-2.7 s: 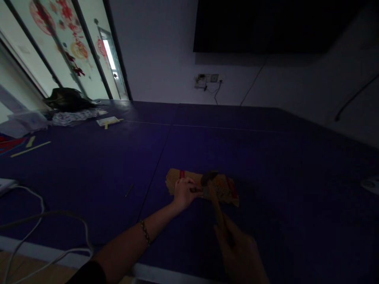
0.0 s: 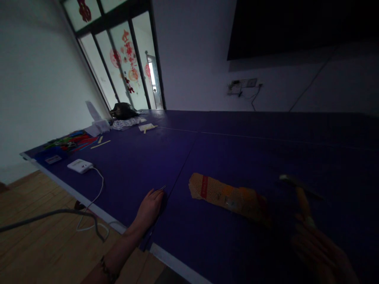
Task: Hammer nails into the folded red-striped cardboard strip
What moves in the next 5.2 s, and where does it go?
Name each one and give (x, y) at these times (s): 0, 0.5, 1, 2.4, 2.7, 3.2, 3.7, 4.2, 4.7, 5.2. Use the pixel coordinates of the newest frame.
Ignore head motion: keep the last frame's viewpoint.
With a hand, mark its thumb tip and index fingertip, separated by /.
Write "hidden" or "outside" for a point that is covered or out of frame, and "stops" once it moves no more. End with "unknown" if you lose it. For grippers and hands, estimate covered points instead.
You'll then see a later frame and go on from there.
wooden-handled hammer: hidden hidden (302, 220) (299, 228) stops
small metal nail: (161, 189) (160, 189) hidden (218, 194) stops
left hand: (160, 199)/(166, 196) (157, 196)/(160, 193) (153, 199)/(158, 202) (217, 200)/(218, 201) (218, 200)/(219, 201) (216, 199)/(217, 200) stops

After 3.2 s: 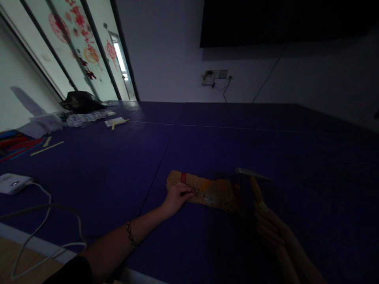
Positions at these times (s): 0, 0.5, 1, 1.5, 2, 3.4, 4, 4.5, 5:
wooden-handled hammer: (263, 208) (263, 208) (263, 208) (262, 209) (262, 209) (246, 213) (207, 217) (210, 216) (206, 219)
right hand: (257, 211)/(255, 210) (257, 212)/(253, 211) (256, 211)/(254, 211) (256, 211)/(254, 211) (256, 211)/(258, 215) (238, 223)/(236, 220) (204, 232)/(201, 222) (204, 231)/(204, 219) (203, 232)/(201, 222)

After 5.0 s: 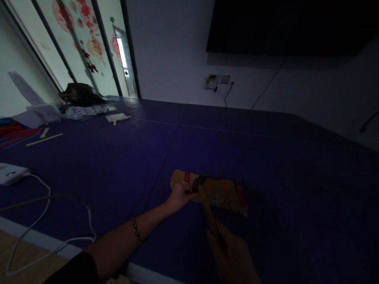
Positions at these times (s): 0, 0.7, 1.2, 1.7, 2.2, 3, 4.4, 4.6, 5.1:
wooden-handled hammer: (210, 217) (213, 217) (211, 216) (261, 218) (297, 211) (290, 211) (277, 209) stops
small metal nail: hidden hidden hidden hidden hidden (139, 231) (192, 191) stops
left hand: (196, 195)/(195, 198) (196, 195)/(196, 198) (196, 196)/(196, 198) (196, 198)/(199, 195) (197, 194)/(189, 172) (140, 231)/(138, 233) (190, 193)/(189, 194) stops
right hand: (209, 230)/(205, 220) (209, 231)/(206, 218) (207, 233)/(205, 221) (256, 230)/(249, 220) (290, 204)/(298, 216) (283, 208)/(292, 217) (270, 209)/(270, 209) (271, 210)/(270, 210) (272, 207)/(276, 220)

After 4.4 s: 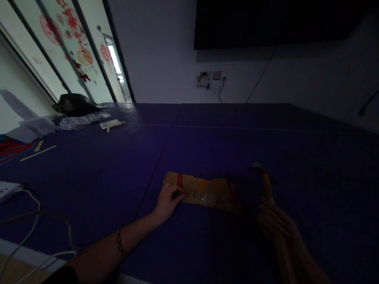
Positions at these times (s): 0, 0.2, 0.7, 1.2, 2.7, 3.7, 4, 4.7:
wooden-handled hammer: (272, 205) (271, 205) (271, 205) (201, 218) (241, 207) (300, 217) (302, 220) (312, 223)
right hand: (265, 205)/(266, 206) (266, 207)/(265, 206) (266, 203)/(272, 217) (198, 235)/(196, 230) (243, 213)/(240, 212) (285, 202)/(288, 209) (286, 203)/(291, 210) (296, 207)/(301, 214)

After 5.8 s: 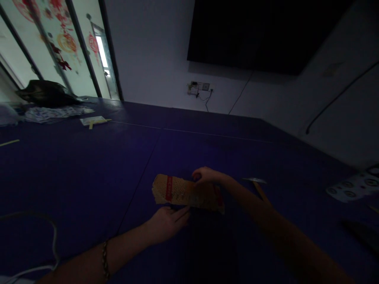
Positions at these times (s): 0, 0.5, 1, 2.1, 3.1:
folded red-striped cardboard strip: (188, 193) (188, 193) (188, 193) (188, 195) (202, 206)
left hand: (186, 224)/(189, 215) (186, 223)/(186, 212) (185, 222)/(187, 210) (183, 216)/(183, 209) (185, 201)/(191, 200)
right hand: (195, 186)/(192, 180) (194, 189)/(192, 185) (194, 188)/(190, 183) (196, 190)/(193, 187) (209, 202)/(208, 203)

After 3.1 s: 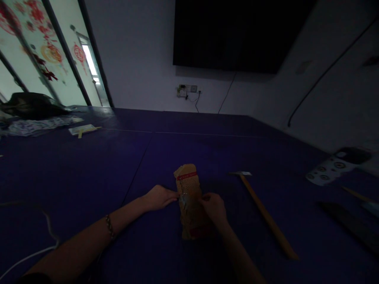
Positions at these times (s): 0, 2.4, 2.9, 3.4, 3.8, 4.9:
folded red-striped cardboard strip: (192, 203) (230, 210) (233, 208) (236, 206) (238, 205) (231, 198)
left hand: (176, 200)/(183, 199) (213, 205)/(222, 203) unknown
right hand: (200, 199)/(200, 200) (233, 201)/(240, 191) (235, 198)/(241, 192) (238, 196)/(242, 192) (242, 193)/(245, 191) (170, 247)/(164, 225)

